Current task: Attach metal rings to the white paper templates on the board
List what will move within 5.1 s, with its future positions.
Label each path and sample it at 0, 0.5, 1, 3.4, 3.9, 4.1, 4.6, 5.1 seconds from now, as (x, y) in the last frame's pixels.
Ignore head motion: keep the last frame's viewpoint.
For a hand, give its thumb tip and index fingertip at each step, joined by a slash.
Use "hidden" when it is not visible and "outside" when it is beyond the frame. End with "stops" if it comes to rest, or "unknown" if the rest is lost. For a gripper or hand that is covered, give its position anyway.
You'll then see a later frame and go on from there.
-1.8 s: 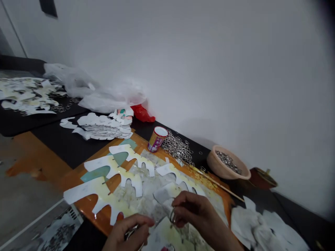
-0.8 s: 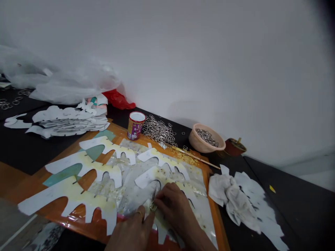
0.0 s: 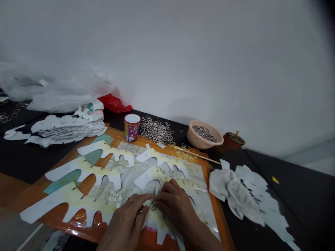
bunch of metal rings: (139, 215) (137, 204) (138, 203) hidden hidden hidden (147, 216) (150, 217)
left hand: (144, 205)/(152, 195) (152, 195)/(152, 198) (150, 194)/(152, 200) unknown
right hand: (155, 201)/(154, 202) (156, 203)/(156, 205) (158, 202)/(155, 211) (165, 210)/(163, 211) (165, 207)/(161, 208) (165, 209)/(160, 208) (166, 206)/(162, 210) (164, 211)/(164, 213)

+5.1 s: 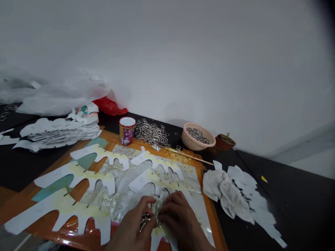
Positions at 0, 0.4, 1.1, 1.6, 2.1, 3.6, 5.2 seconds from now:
bunch of metal rings: (144, 220) (155, 216) hidden hidden (144, 203) hidden hidden
oval metal ring: hidden hidden hidden (158, 195) (156, 194) (153, 173) hidden
left hand: (152, 216)/(156, 204) (149, 223)/(160, 198) (153, 214)/(157, 191) (155, 208)/(161, 207) (159, 194)/(155, 204) (138, 187)/(152, 174) (159, 166)/(158, 178)
right hand: (159, 214)/(159, 217) (162, 210)/(159, 219) (156, 207)/(155, 215) (163, 189)/(163, 195) (159, 192)/(158, 196) (157, 170)/(154, 170) (155, 175)/(153, 173)

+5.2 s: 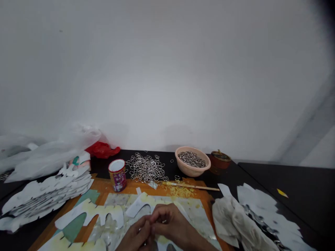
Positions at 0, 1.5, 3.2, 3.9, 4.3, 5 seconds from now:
oval metal ring: hidden hidden hidden (149, 229) (154, 223) (153, 179)
left hand: (150, 217)/(156, 232) outside/(162, 238) (145, 205)/(151, 217) unknown
right hand: (150, 229)/(148, 227) (163, 225)/(161, 223) (166, 222)/(164, 232) (154, 227)/(153, 232) (151, 217)/(152, 217) (151, 180)/(154, 181)

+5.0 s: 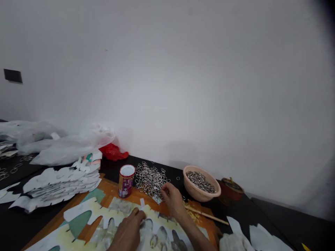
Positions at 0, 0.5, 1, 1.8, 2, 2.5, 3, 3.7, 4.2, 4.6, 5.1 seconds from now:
oval metal ring: (160, 192) (151, 207) (150, 208) (150, 210) (150, 209) hidden hidden hidden hidden hidden hidden
oval metal ring: hidden hidden hidden hidden hidden hidden (152, 199) (160, 217) stops
left hand: (135, 227)/(146, 221) (135, 224)/(148, 213) (140, 220)/(149, 215) (141, 209)/(149, 208) (145, 195)/(146, 198) (137, 184)/(144, 197) unknown
right hand: (158, 192)/(160, 194) (149, 200)/(153, 205) (154, 205)/(153, 205) (155, 208)/(151, 207) (155, 207)/(151, 207) (153, 199)/(151, 199) (153, 203)/(155, 204) (163, 214)/(157, 216) (161, 211)/(158, 212) (161, 214)/(158, 213) (160, 213)/(157, 219)

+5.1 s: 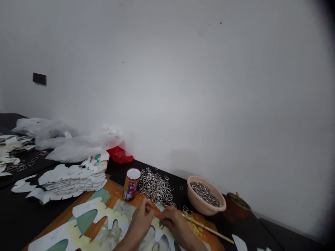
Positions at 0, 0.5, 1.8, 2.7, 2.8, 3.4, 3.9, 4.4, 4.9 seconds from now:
bunch of metal rings: hidden hidden hidden (125, 238) (118, 245) outside hidden hidden hidden
left hand: (150, 211)/(153, 209) (150, 234)/(157, 233) (156, 234)/(161, 233) (122, 212)/(129, 216) (116, 214)/(127, 217) outside outside outside outside
right hand: (163, 221)/(160, 227) (162, 221)/(159, 227) (164, 222)/(160, 226) (161, 208)/(160, 206) (150, 213)/(149, 209) outside outside outside outside

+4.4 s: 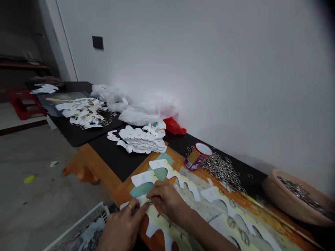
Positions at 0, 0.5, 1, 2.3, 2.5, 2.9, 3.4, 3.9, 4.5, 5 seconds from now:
bunch of metal rings: hidden hidden hidden hidden hidden (134, 233) hidden hidden (141, 218) hidden
oval metal ring: hidden hidden hidden (154, 211) (153, 213) (160, 215) stops
left hand: (134, 216)/(149, 204) (136, 214)/(148, 204) (137, 209)/(147, 206) (151, 208)/(153, 219) (154, 213)/(154, 221) (137, 219)/(145, 225) (151, 230)/(158, 219) (154, 223)/(158, 222) (144, 192)/(148, 192) (149, 204)/(152, 203)
right hand: (154, 199)/(146, 201) (154, 198)/(150, 200) (152, 197)/(153, 204) (156, 210)/(159, 213) (157, 212)/(161, 215) (164, 210)/(163, 214) (163, 209)/(164, 212) (161, 208)/(160, 212) (162, 208)/(158, 213) (161, 211)/(158, 214)

